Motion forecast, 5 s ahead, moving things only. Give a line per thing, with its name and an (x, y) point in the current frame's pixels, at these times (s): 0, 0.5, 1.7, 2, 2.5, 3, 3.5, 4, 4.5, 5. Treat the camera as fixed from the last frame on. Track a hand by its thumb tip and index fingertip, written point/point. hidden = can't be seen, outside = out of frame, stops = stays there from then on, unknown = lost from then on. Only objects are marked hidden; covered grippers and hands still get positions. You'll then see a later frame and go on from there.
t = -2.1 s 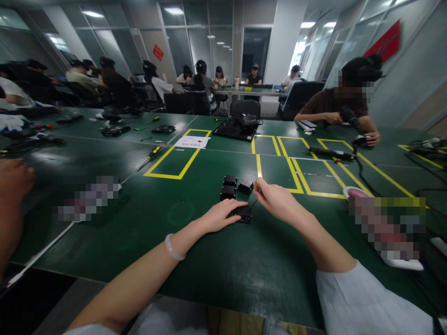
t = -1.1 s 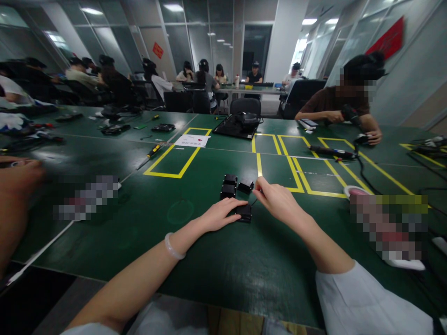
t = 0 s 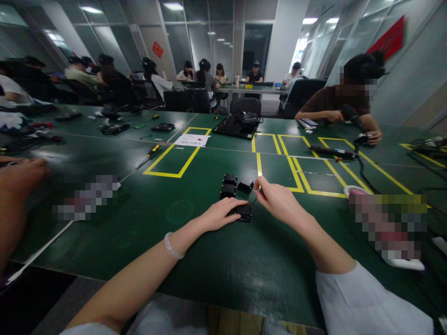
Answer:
left hand: (241, 216)/(248, 203) (241, 216)/(248, 203) (241, 216)/(248, 203) (241, 216)/(248, 203) (241, 216)/(248, 203) (240, 216)/(247, 203) (240, 216)/(248, 203) (240, 216)/(248, 203) (242, 221)/(249, 202) (229, 208)/(254, 202)
right hand: (257, 191)/(256, 189) (256, 192)/(257, 192) (259, 193)/(258, 191) (257, 192)/(258, 190) (259, 194)/(259, 194) (259, 192)/(261, 193) (261, 190)/(263, 192) stops

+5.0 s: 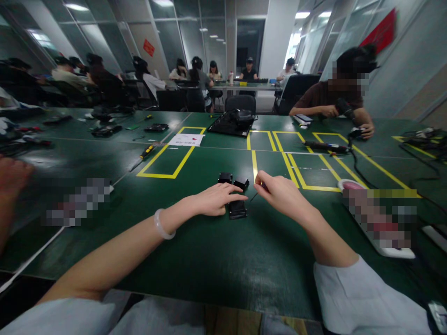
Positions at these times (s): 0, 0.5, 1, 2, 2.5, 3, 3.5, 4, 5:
thin small screwdriver: (254, 195) (257, 193) (258, 192) (252, 197) (252, 201) (250, 202) (248, 205) stops
left hand: (223, 207)/(248, 200) (234, 212)/(245, 203) (236, 199)/(250, 196) (241, 215)/(240, 204) stops
right hand: (256, 185)/(258, 187) (259, 184)/(261, 185) (261, 182)/(262, 184) (249, 187)/(253, 189) (250, 188)/(255, 192) (249, 190)/(253, 194) (247, 193)/(258, 201) (242, 193)/(251, 200) (244, 195)/(251, 198)

